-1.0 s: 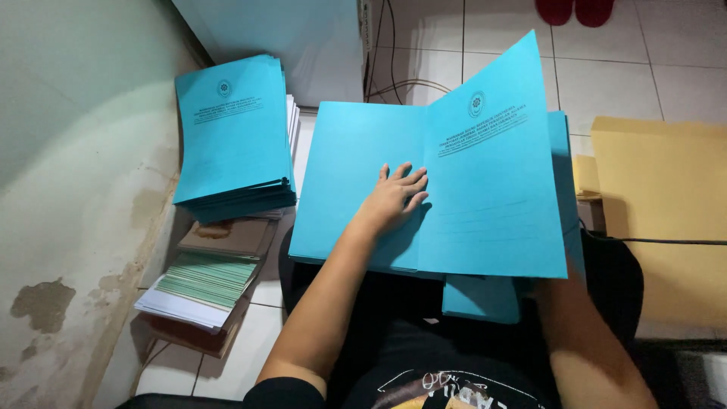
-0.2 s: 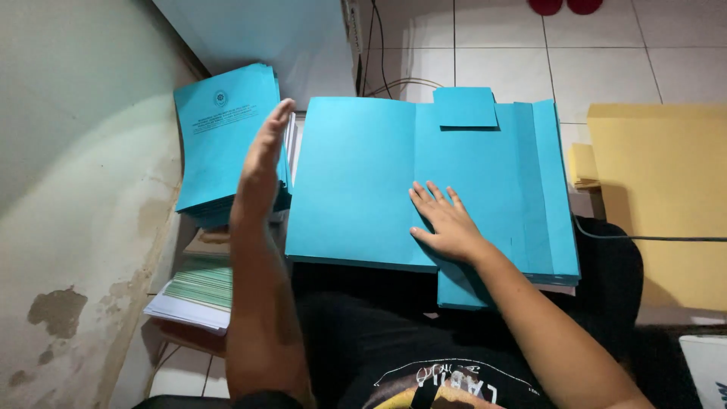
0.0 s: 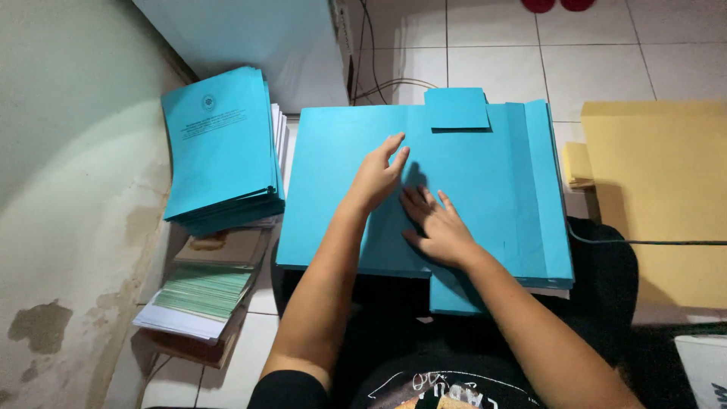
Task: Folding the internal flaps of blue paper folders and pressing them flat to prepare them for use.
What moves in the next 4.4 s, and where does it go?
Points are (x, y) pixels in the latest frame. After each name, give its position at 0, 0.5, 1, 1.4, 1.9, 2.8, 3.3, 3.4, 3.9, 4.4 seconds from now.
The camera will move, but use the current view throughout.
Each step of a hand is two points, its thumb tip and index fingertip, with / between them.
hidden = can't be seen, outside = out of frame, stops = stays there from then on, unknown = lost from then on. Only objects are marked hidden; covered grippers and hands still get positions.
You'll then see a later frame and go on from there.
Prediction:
left hand: (406, 152)/(401, 135) (417, 156)/(410, 136) (421, 160)/(412, 136) (421, 165)/(410, 138) (418, 166)/(410, 142) (418, 162)/(410, 138) (422, 167)/(421, 143) (422, 168)/(421, 144) (420, 171)/(418, 146) (423, 171)/(415, 145)
right hand: (401, 236)/(403, 206) (431, 224)/(448, 189) (497, 206)/(520, 178) (492, 124)/(509, 106) (493, 123)/(503, 114) (491, 281)/(483, 217) (436, 276)/(439, 222) (442, 227)/(450, 190) (437, 139)/(445, 115) (445, 131)/(456, 111)

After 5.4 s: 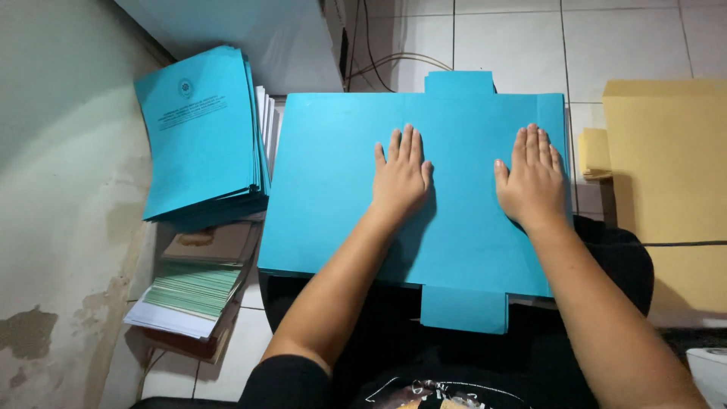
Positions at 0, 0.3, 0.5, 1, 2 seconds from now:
left hand: (428, 162)/(416, 133) (429, 102)/(413, 78) (427, 137)/(412, 109) (420, 173)/(414, 144) (423, 179)/(411, 149)
right hand: (498, 166)/(524, 134) (504, 162)/(529, 130) (501, 160)/(527, 130) (433, 241)/(464, 200) (440, 113)/(463, 91)

